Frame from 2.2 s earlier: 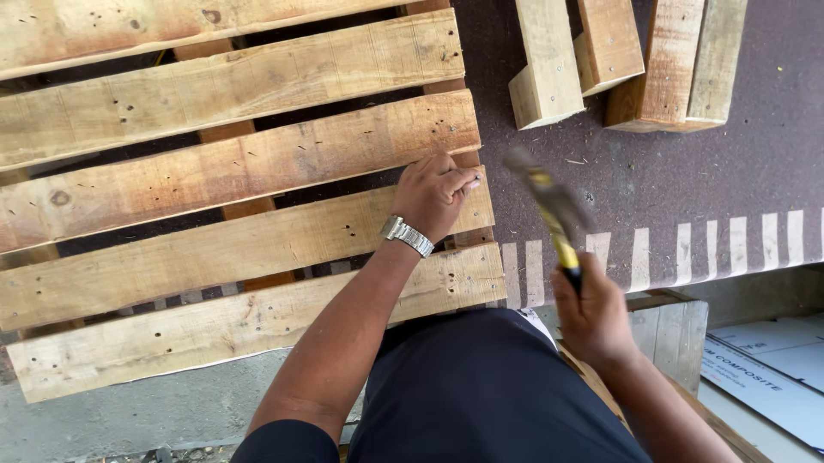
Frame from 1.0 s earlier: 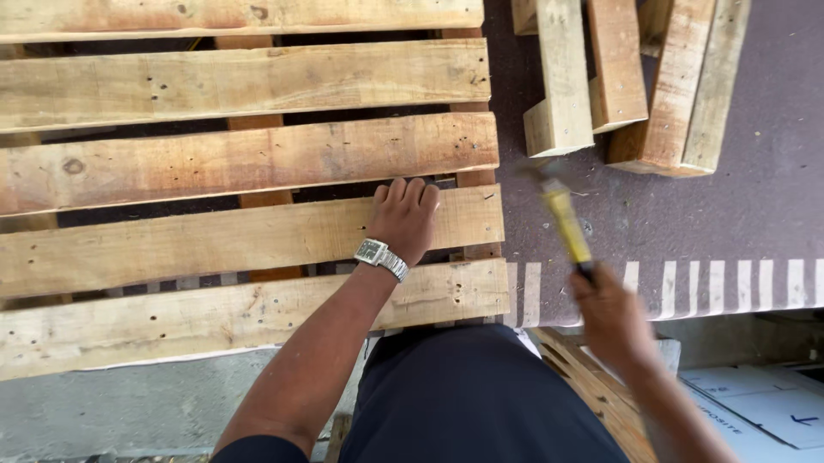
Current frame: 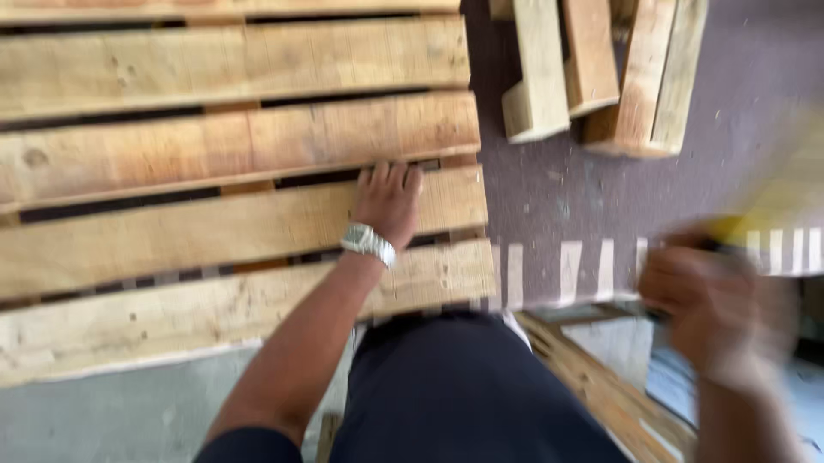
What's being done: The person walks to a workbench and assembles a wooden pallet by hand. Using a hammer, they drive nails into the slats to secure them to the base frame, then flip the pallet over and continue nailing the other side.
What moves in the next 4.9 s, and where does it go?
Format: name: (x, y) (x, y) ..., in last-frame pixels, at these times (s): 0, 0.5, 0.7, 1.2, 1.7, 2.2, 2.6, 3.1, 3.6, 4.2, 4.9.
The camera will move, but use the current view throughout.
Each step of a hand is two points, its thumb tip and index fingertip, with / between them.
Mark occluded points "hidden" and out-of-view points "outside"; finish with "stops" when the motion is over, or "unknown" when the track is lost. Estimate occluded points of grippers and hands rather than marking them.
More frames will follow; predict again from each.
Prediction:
claw hammer with yellow and black handle: (766, 206) (570, 222) (536, 228) (659, 182) (729, 241) (752, 272) (635, 212) (673, 223) (520, 204) (536, 140) (645, 237)
left hand: (409, 191)/(412, 177) (408, 194)/(408, 182) (407, 194)/(407, 184) (406, 191)/(405, 182) (401, 190)/(401, 177) (400, 195)/(399, 184) (396, 194)/(399, 186) (395, 198)/(398, 187) (389, 113)/(387, 104) stops
right hand: (683, 260)/(641, 252) (553, 259)/(543, 271) (546, 259)/(540, 274) (624, 249)/(608, 248) (656, 266)/(630, 263) (660, 280)/(632, 274) (597, 262)/(591, 257) (588, 267)/(578, 264) (539, 256)/(543, 267) (546, 196)/(549, 210) (552, 222)/(550, 227)

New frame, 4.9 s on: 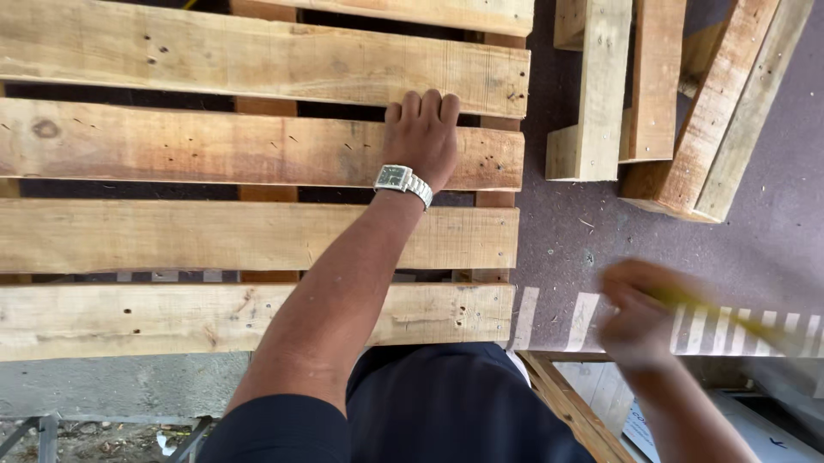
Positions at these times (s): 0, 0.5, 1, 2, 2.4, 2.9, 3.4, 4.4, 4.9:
claw hammer with yellow and black handle: (702, 306) (555, 221) (542, 229) (558, 265) (549, 265) (541, 261) (540, 264) (568, 225) (553, 225)
dark steel nail: hidden hidden hidden (466, 164) (498, 176) (490, 168) (481, 159) (511, 174) (511, 173)
left hand: (442, 122)/(447, 110) (440, 129)/(446, 113) (444, 132)/(447, 120) (467, 169)/(472, 161) (496, 172)/(491, 172) (457, 182)/(452, 187) (477, 171)/(473, 175) (506, 175)/(503, 173) (504, 173)/(500, 170)
right hand: (604, 269)/(597, 271) (594, 266)/(592, 271) (571, 266)/(574, 280) (553, 303)/(551, 320) (544, 305)/(541, 318) (544, 307)/(535, 311) (542, 307)/(536, 316) (571, 278)/(576, 284) (568, 277)/(573, 287)

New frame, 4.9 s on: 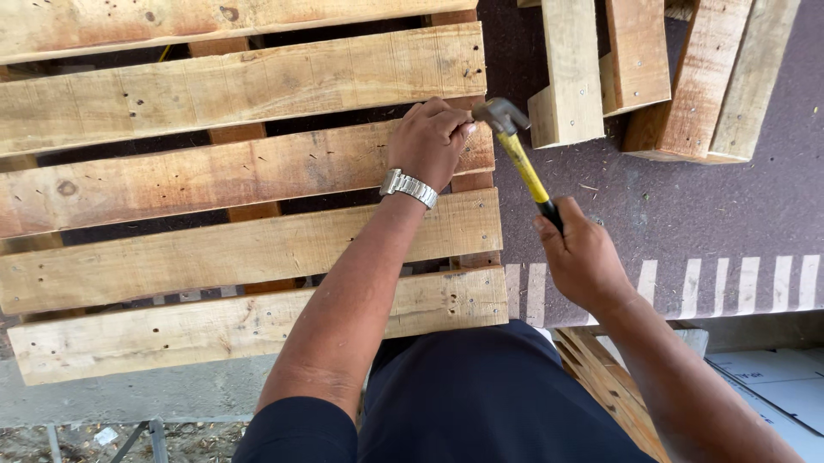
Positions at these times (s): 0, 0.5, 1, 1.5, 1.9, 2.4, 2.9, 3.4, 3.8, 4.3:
claw hammer with yellow and black handle: (524, 167) (528, 172) (535, 167) (534, 165) (528, 181) (531, 170) (523, 116) (525, 103) (570, 118) (651, 145)
left hand: (469, 123)/(465, 121) (394, 117)/(389, 104) (394, 117)/(393, 105) (392, 122)/(386, 106) (399, 128)/(391, 110) (394, 128)/(377, 83) (403, 120)/(389, 78) (397, 44)/(380, 43) (398, 42)/(385, 29) (393, 58)/(387, 39)
right hand: (547, 220)/(556, 231) (564, 220)/(571, 231) (574, 211)/(574, 216) (570, 223)/(575, 223) (541, 215)/(554, 228) (565, 220)/(570, 225) (540, 161)/(553, 173) (545, 158)/(555, 167) (627, 134)/(612, 118) (597, 176)/(597, 182)

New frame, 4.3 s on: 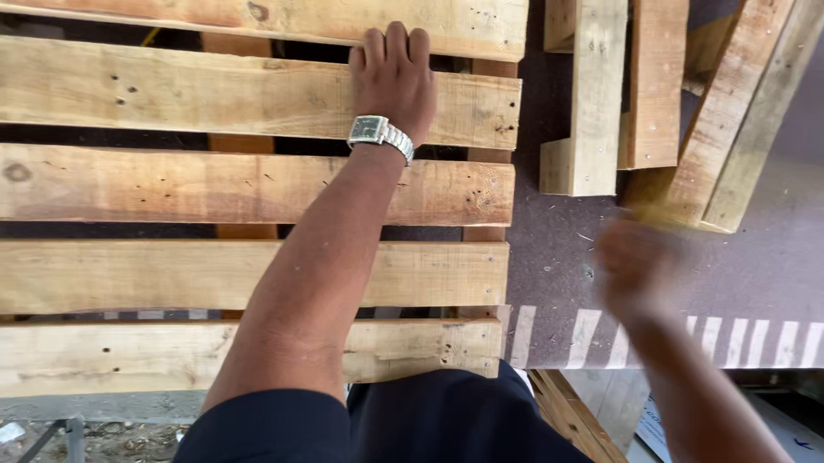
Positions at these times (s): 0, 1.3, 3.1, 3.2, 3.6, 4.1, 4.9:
claw hammer with yellow and black handle: (669, 206) (518, 182) (516, 198) (515, 201) (515, 202) (536, 191) (655, 97)
left hand: (419, 66)/(417, 44) (428, 96)/(440, 74) (591, 87)/(580, 117) outside (453, 94)/(460, 89) (482, 88)/(483, 88) (450, 67)/(452, 60)
right hand: (613, 227)/(608, 230) (518, 231)/(521, 247) (516, 250)/(511, 260) (514, 249)/(511, 262) (515, 250)/(510, 261) (539, 245)/(533, 249) (627, 189)/(620, 192)

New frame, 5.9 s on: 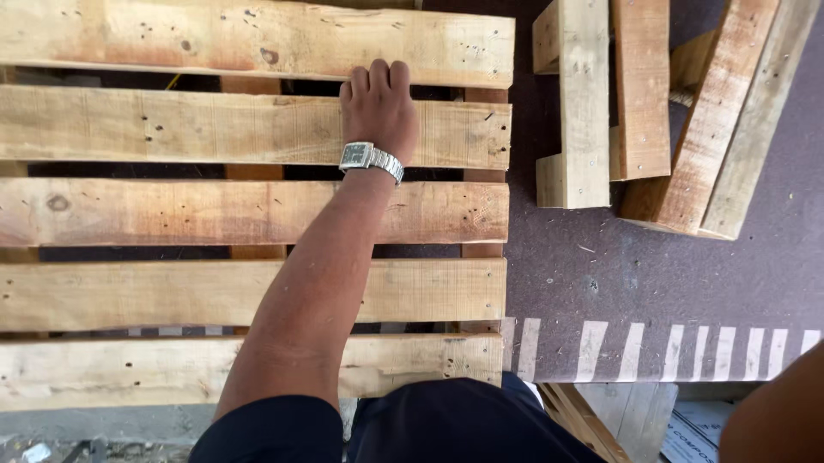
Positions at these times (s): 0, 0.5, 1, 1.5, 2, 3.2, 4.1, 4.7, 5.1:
claw hammer with yellow and black handle: hidden hidden (662, 161) (563, 253) (544, 262) (548, 279) (544, 311) (545, 322) (545, 314)
left hand: (394, 93)/(397, 78) (390, 93)/(393, 78) (387, 97)/(389, 82) (361, 160)/(367, 158) (396, 352)/(405, 337) (308, 345)/(317, 343) outside outside outside
right hand: (806, 231)/(751, 199) (727, 211)/(702, 194) (617, 210)/(630, 188) (557, 301)/(564, 308) (540, 305)/(547, 303) (534, 317)/(543, 313) (530, 343)/(538, 348) stops

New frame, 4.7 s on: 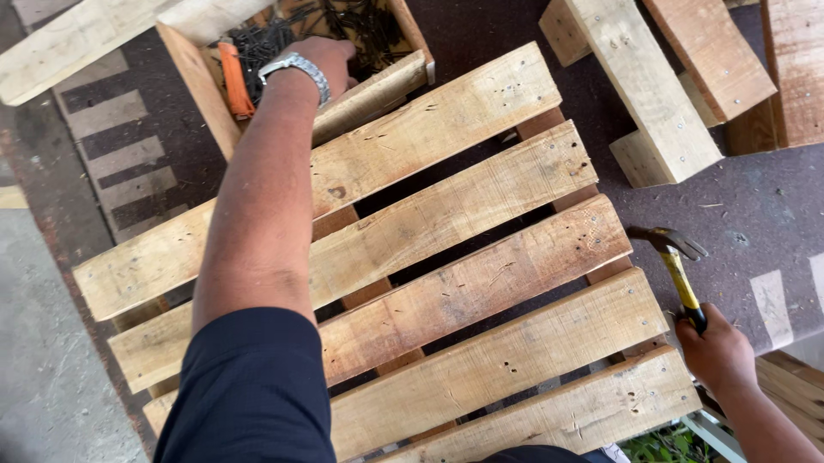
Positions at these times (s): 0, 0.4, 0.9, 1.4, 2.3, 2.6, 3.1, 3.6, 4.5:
claw hammer with yellow and black handle: (681, 283) (675, 275) (669, 264) (658, 251) (629, 225) (497, 254) (410, 228) (410, 208) (413, 210)
handful of dark nails: hidden (297, 27) (263, 109) (385, 319) (323, 297) hidden hidden hidden hidden
dark steel nail: hidden hidden hidden hidden hidden (324, 217) (337, 224) (342, 225) (345, 221)
left hand: (351, 78)/(349, 51) (310, 24)/(316, 31) (249, 86)/(265, 101) (381, 310)/(386, 310) (338, 287)/(335, 280) (332, 213)/(327, 210) (349, 220)/(341, 217) (349, 218)/(343, 217) (281, 209)/(261, 208)
right hand: (681, 320)/(692, 326) (678, 314)/(690, 319) (673, 308)/(683, 305) (663, 295)/(676, 292) (639, 297)/(633, 289) (541, 312)/(535, 293) (467, 283)/(468, 261) (456, 271)/(463, 260) (442, 261)/(446, 249)

